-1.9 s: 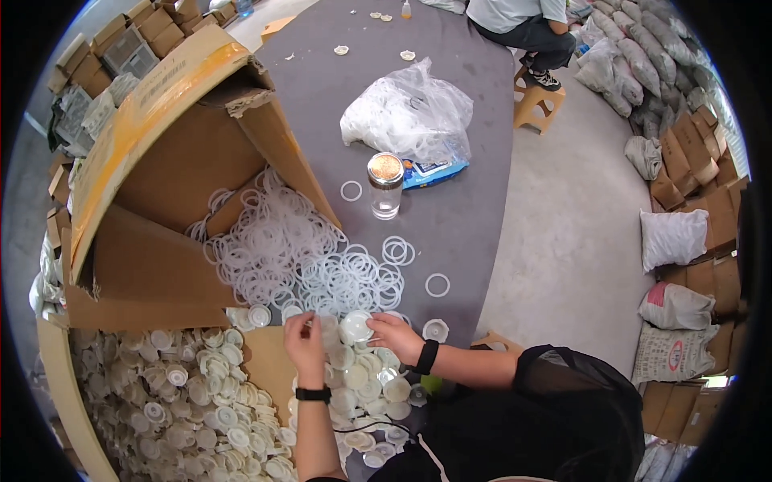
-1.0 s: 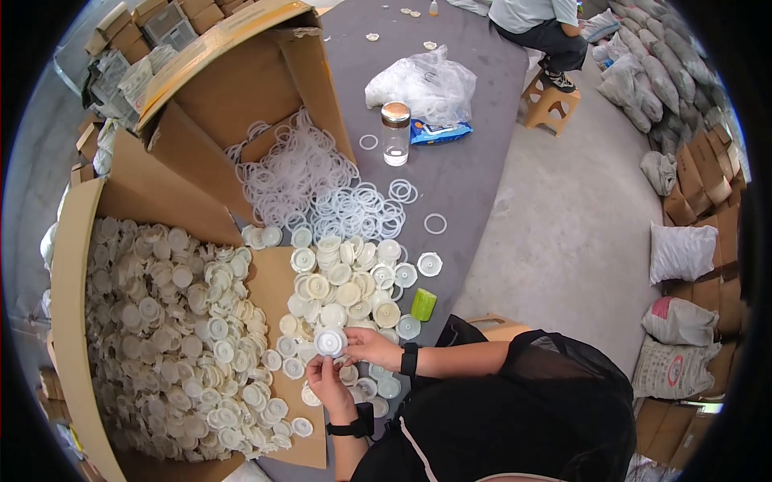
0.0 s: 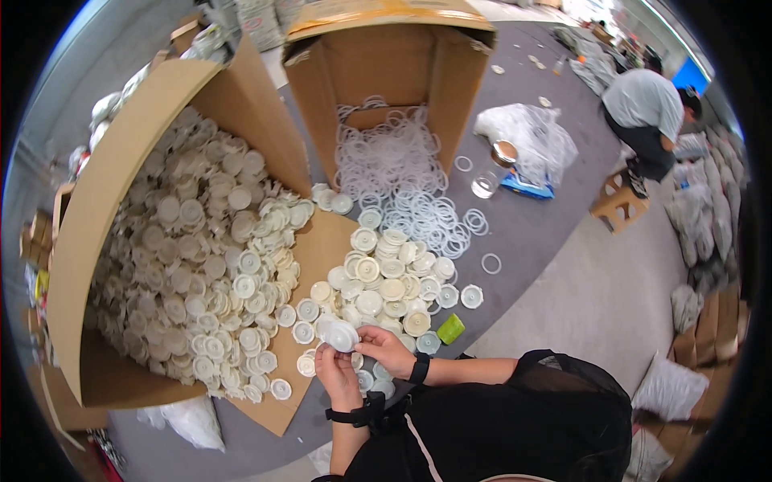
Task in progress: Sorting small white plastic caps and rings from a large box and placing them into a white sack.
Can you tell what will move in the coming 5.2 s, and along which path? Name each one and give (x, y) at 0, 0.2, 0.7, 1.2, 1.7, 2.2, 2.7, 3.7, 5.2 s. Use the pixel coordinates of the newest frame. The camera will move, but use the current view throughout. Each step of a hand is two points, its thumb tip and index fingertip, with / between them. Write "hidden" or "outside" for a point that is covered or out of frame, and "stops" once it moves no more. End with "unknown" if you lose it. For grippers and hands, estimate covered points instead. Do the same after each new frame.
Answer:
white woven sack: hidden hidden (337, 454) (337, 454) (337, 454) (327, 456) (347, 455) outside outside
white plastic cap: (339, 335) (345, 343) (373, 402) (330, 371) (330, 361) (309, 391) stops
left hand: (333, 346)/(329, 343) (331, 353)/(325, 351) (344, 404)/(349, 403) (346, 471)/(350, 465) (360, 468)/(363, 466) (342, 452)/(338, 456) (344, 424)/(343, 425) outside outside
right hand: (357, 345)/(349, 336) (359, 344)/(350, 342) (357, 388)/(355, 397) (329, 368)/(330, 372) (324, 357)/(324, 359) (337, 412)/(341, 413) (357, 402)/(366, 409) (332, 472)/(354, 466) outside

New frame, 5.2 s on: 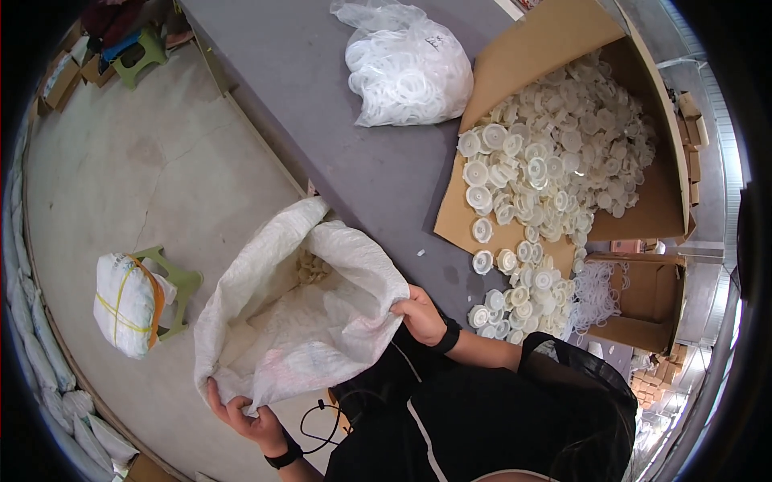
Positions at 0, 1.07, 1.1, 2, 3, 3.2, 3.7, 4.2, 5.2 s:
white woven sack: (299, 311) (307, 310) (306, 310) (291, 309) (298, 315) (309, 310) (328, 319) (336, 295) (326, 289)
left hand: (251, 405)/(246, 407) (264, 393)/(256, 401) (264, 393)/(256, 401) (260, 394)/(256, 399) (263, 343)/(239, 342) (274, 342)/(253, 326) (339, 330)/(334, 308) (253, 293)/(276, 272) (312, 323)/(304, 328)
right hand: (394, 309)/(380, 294) (398, 274)/(399, 264) (396, 268)/(397, 260) (354, 290)/(352, 287) (352, 347)/(336, 345) (350, 352)/(334, 349) (343, 339)/(329, 338) (384, 287)/(369, 279) (388, 270)/(385, 264)

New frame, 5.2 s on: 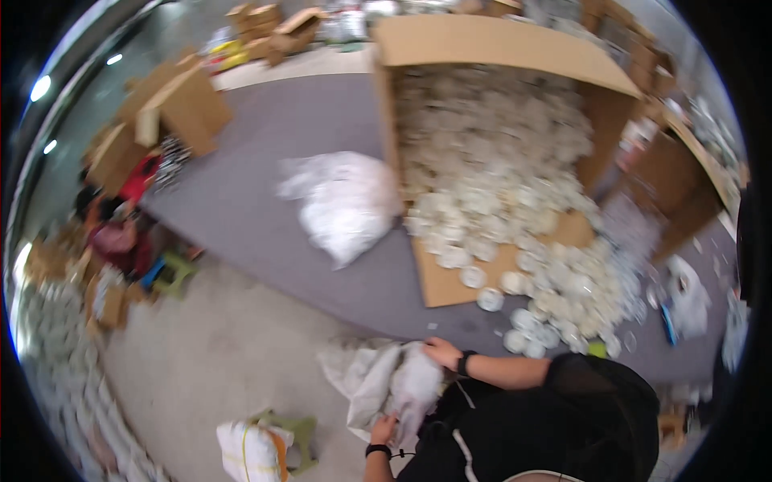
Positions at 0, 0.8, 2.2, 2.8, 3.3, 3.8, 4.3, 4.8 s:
white woven sack: (386, 383) (401, 376) (440, 386) (448, 390) (506, 397) (512, 399) (523, 399) (530, 404)
left hand: (395, 413)/(394, 419) (441, 386)/(442, 383) (372, 380)/(372, 374) (379, 360)/(393, 368) (439, 364)/(451, 372) (485, 374)/(489, 381) (499, 371)/(499, 381) (520, 376)/(537, 365)
right hand: (423, 348)/(423, 345) (448, 369)/(446, 367) (507, 382)/(506, 381) (534, 399)/(528, 390) (584, 411)/(576, 401) (516, 407)/(509, 401) (505, 399)/(498, 395) (529, 424)/(525, 418)

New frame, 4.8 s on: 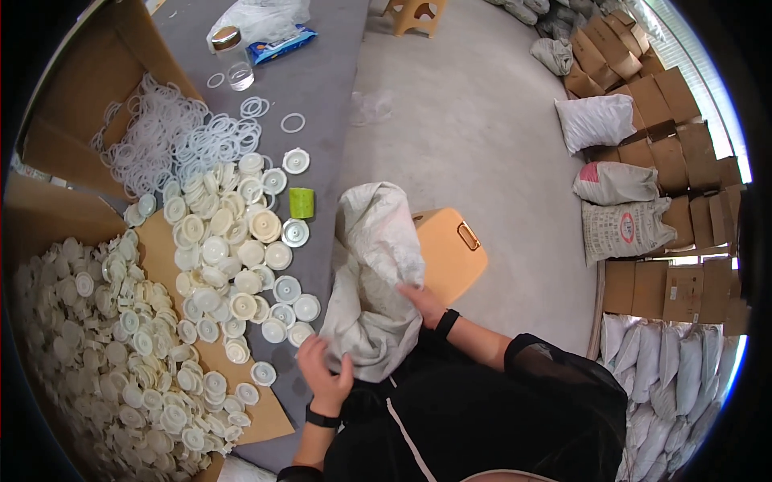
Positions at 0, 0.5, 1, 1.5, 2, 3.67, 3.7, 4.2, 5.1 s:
white woven sack: (374, 283) (388, 269) (374, 267) (363, 275) (372, 268) (369, 275) (369, 274) (378, 272) (413, 284)
bunch of white and cream caps: (262, 277) (262, 277) (262, 277) (262, 277) (262, 277) (304, 271) (308, 271) hidden hidden
left hand: (342, 349)/(324, 331) (334, 332)/(327, 328) (351, 307)/(344, 304) (318, 331)/(277, 314) (358, 305)/(336, 284) (319, 264)/(283, 254) (324, 266)/(289, 255) (375, 292)/(368, 276) (349, 310)/(345, 304)
right hand: (401, 285)/(393, 280) (409, 274)/(396, 275) (377, 274)/(365, 273) (364, 284)/(354, 276) (375, 284)/(368, 273) (380, 275)/(372, 274) (380, 275)/(372, 274) (385, 276)/(376, 273) (480, 266)/(467, 260)

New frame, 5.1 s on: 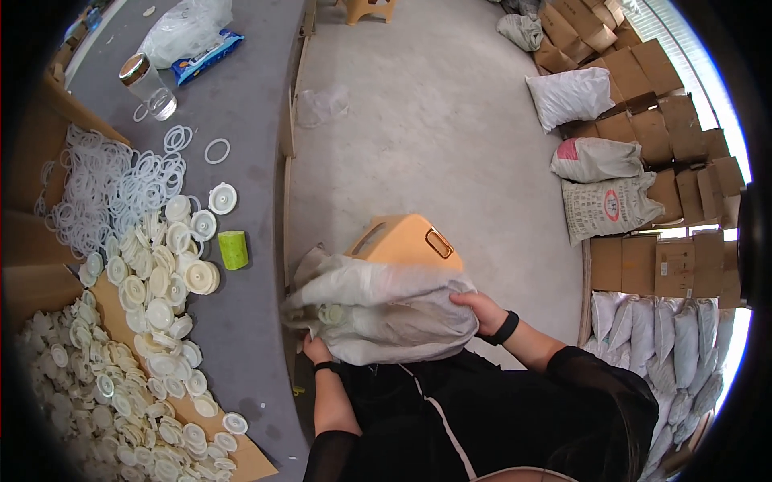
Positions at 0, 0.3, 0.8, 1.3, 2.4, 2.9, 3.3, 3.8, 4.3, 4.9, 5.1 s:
white woven sack: (380, 311) (377, 303) (355, 314) (335, 332) (333, 338) (333, 336) (332, 337) (334, 335) (333, 306) (327, 300) (325, 303)
cream plastic cap: (201, 277) (201, 277) (201, 277) (201, 277) (201, 277) (201, 277) (201, 277) (201, 277) (214, 291) (197, 344) (242, 324)
left hand: (318, 336)/(314, 329) (303, 349)/(304, 343) (271, 375)/(272, 366) (243, 417)/(220, 421) (223, 409)/(196, 404) (222, 398)/(206, 396) (202, 412)/(196, 412) (266, 336)/(253, 323) (222, 308)/(203, 283) (199, 356)/(189, 348) (235, 344)/(227, 326)
right hand: (450, 298)/(435, 288) (440, 273)/(427, 265) (419, 276)/(406, 260) (378, 304)/(364, 288) (371, 322)/(358, 303) (368, 319)/(357, 302) (367, 321)/(355, 302) (366, 325)/(354, 303) (367, 300)/(351, 286) (355, 301)/(342, 286) (354, 302)/(341, 290)

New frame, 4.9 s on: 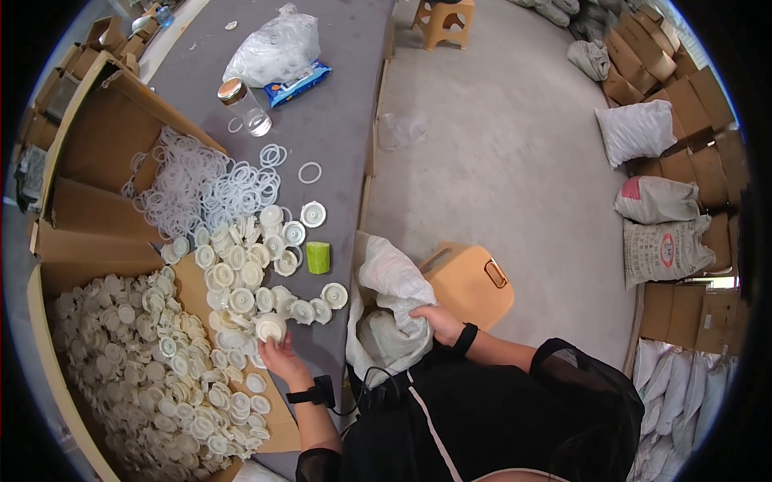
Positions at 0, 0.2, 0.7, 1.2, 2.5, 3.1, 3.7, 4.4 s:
white woven sack: (388, 310) (387, 312) (387, 312) (393, 306) (461, 317) (409, 344) (407, 372) (388, 368)
cream plastic cap: (270, 328) (315, 318) hidden hidden hidden hidden hidden hidden
pair of white plastic caps: (326, 301) (326, 301) (320, 303) (355, 303) hidden hidden hidden hidden
left hand: (270, 337)/(261, 330) (305, 332)/(300, 318) (332, 312)/(332, 293) (353, 321)/(351, 311) (399, 334)/(400, 323) (361, 398)/(360, 390) (384, 374)/(387, 373) (382, 377)/(355, 355)
right hand: (411, 314)/(403, 300) (410, 315)/(401, 304) (411, 321)/(406, 304) (414, 316)/(408, 301) (541, 316)/(538, 311) (419, 303)/(415, 304) (404, 371)/(401, 362) (405, 347)/(400, 345)

